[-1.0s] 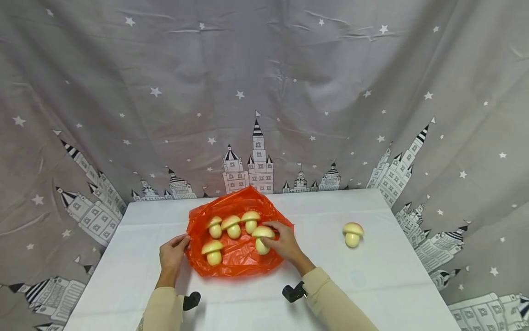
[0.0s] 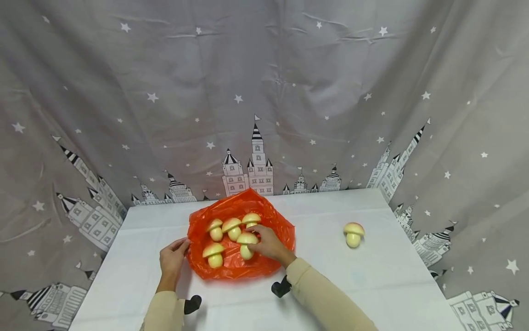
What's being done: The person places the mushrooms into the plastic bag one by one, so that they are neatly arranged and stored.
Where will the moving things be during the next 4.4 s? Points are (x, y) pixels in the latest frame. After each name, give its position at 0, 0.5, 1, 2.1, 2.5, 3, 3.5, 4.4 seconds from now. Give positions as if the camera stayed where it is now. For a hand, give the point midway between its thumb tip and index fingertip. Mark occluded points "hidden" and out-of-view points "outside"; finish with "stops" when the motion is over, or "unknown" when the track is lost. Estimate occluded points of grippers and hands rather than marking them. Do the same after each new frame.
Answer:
yellow toy mushroom: (247, 245) (239, 249) (234, 253) stops
right hand: (236, 237) (227, 241) (223, 247) (254, 225) (277, 219) (307, 215) (333, 217) (341, 228)

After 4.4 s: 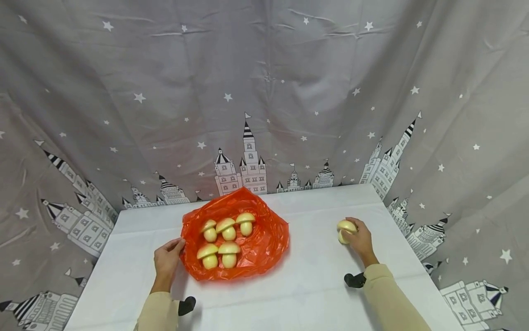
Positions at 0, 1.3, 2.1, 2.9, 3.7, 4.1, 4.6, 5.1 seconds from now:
yellow toy mushroom: (345, 231) (323, 235) (308, 229) (293, 225) (276, 230) (264, 234) (253, 240) (249, 244)
right hand: (335, 225) (313, 228) (297, 222) (285, 219) (267, 223) (257, 227) (245, 233) (240, 238)

